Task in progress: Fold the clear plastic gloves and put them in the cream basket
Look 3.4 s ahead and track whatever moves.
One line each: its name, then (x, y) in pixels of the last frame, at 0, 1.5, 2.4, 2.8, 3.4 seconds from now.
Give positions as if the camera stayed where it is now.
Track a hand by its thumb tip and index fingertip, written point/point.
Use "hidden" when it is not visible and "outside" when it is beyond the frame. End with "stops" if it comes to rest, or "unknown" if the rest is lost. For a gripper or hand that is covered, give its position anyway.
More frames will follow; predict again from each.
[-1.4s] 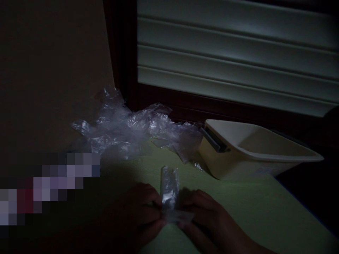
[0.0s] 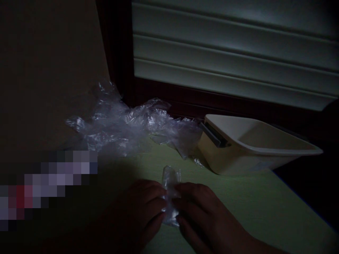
clear plastic glove: (171, 197) (170, 201) (172, 204) (173, 199) (172, 204)
left hand: (163, 208)/(171, 212) (151, 217)/(172, 210) (156, 209)/(166, 217) (155, 209)/(166, 205) (154, 201)/(164, 189)
right hand: (182, 216)/(169, 203) (185, 219)/(171, 211) (183, 218)/(174, 217) (185, 214)/(176, 218) (186, 214)/(182, 205)

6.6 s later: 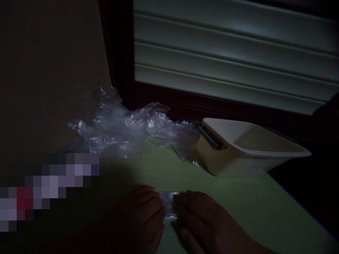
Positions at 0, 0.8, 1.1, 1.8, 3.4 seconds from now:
clear plastic glove: (169, 205) (171, 203) (171, 203) (171, 206) (181, 161)
left hand: (164, 218)/(167, 221) (162, 222)/(168, 221) (163, 220)/(169, 220) (158, 214)/(164, 216) unknown
right hand: (181, 225)/(170, 211) (189, 216)/(175, 204) (186, 223)/(177, 222) (184, 198)/(174, 202) (190, 150)/(188, 156)

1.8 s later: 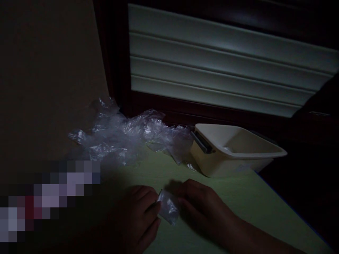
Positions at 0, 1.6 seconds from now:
clear plastic glove: (168, 207) (175, 165)
right hand: (179, 199)/(171, 203) (182, 155)/(181, 160)

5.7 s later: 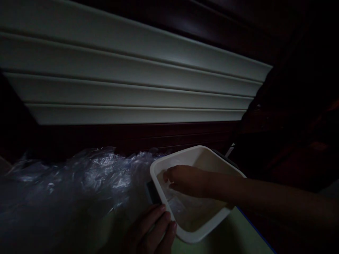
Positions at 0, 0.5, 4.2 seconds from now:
cream plastic basket: (195, 194) (197, 213) (202, 235)
left hand: (164, 233)/(172, 227) outside/(170, 237) unknown
right hand: (171, 187)/(165, 184) (161, 181)/(158, 179) unknown

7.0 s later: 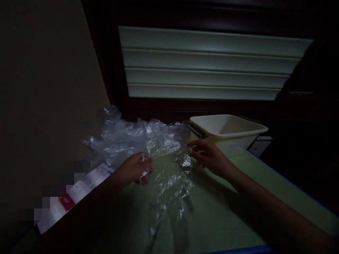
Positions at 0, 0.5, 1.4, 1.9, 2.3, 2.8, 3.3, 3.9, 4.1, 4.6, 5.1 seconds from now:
clear plastic glove: (168, 182) (174, 191) (175, 189) (175, 186) (179, 185) (178, 186) (179, 181) (178, 183) stops
right hand: (189, 152)/(186, 147) (191, 154)/(186, 153) (183, 166)/(179, 153) (194, 186)/(187, 168) (202, 179)/(194, 164) (182, 181)/(181, 182) (182, 201)/(178, 205) (180, 210)/(175, 210) (179, 207)/(178, 211) (180, 205)/(177, 210) (185, 202)/(180, 209)

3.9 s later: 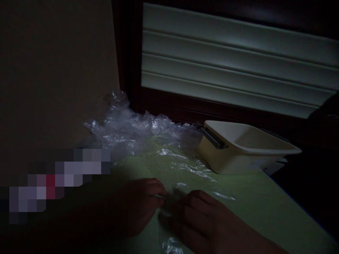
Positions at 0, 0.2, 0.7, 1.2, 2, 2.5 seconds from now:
left hand: (155, 203)/(165, 214) (153, 206)/(166, 214) (160, 205)/(166, 213) (165, 222)/(163, 217) (166, 218)/(166, 208) (163, 196)/(158, 205)
right hand: (175, 229)/(168, 226) (174, 226)/(171, 227) (175, 221)/(170, 226) (183, 220)/(175, 227) (176, 204)/(175, 205) (181, 197)/(179, 181)

